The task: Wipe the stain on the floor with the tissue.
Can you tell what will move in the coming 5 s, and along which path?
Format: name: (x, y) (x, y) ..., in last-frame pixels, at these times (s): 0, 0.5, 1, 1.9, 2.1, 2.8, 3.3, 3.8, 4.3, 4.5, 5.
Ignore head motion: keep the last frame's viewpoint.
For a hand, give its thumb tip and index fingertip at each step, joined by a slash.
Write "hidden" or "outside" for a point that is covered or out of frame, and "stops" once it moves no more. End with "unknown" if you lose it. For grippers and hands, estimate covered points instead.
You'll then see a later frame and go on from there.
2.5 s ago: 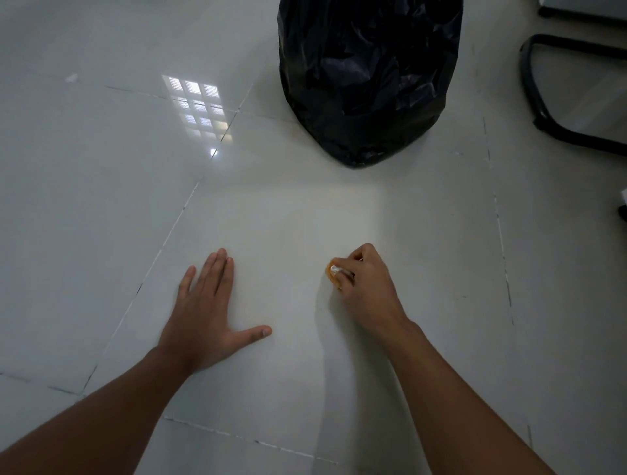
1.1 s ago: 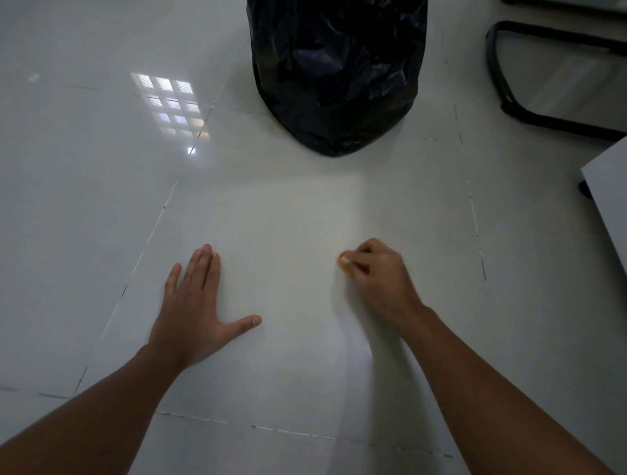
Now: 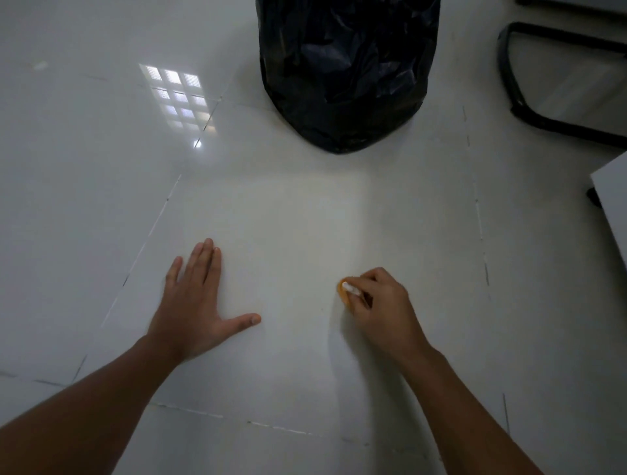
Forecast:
crumpled orange-stained tissue: (347, 292) (284, 299) (258, 291) (309, 259) (278, 262) (335, 275) (343, 203) (374, 220) (309, 286) (358, 225) (309, 279)
right hand: (352, 289)/(345, 285) (279, 316)/(293, 295) (262, 292)/(263, 280) (306, 289)/(303, 255) (277, 296)/(276, 258) (349, 291)/(335, 270) (346, 213)/(341, 214) (375, 227)/(373, 221) (323, 294)/(315, 291) (367, 233)/(361, 227) (318, 288)/(314, 285)

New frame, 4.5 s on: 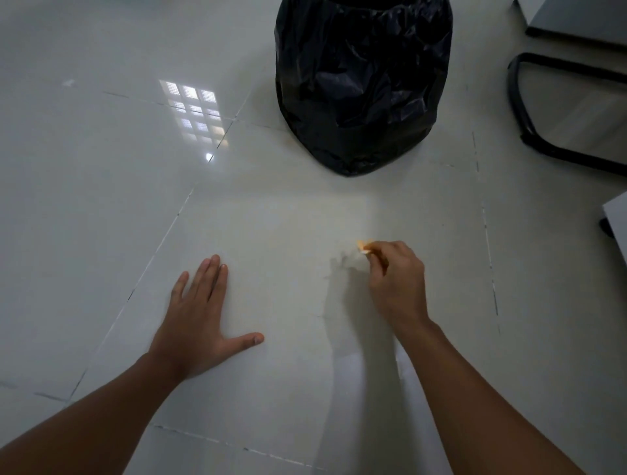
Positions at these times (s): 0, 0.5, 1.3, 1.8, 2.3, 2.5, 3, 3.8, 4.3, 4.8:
crumpled orange-stained tissue: (364, 248) (313, 301) (316, 300) (349, 224) (351, 266) (325, 315) (322, 275) (320, 327) (348, 321) (349, 294)
right hand: (374, 256)/(368, 250) (323, 310)/(318, 307) (329, 303)/(321, 301) (349, 232)/(348, 231) (343, 297)/(347, 270) (331, 322)/(329, 320) (318, 287)/(321, 284) (323, 335)/(324, 334) (336, 325)/(344, 322) (360, 301)/(352, 299)

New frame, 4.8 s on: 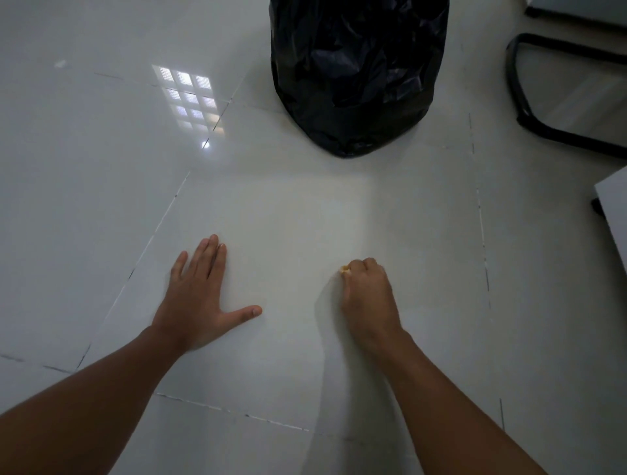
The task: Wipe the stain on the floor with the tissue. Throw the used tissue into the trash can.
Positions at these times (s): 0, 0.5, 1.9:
crumpled orange-stained tissue: (345, 271) (373, 257) outside
left hand: (258, 306)/(220, 249) (258, 306)/(221, 250) outside
right hand: (356, 278)/(348, 276) (371, 251)/(370, 263) outside

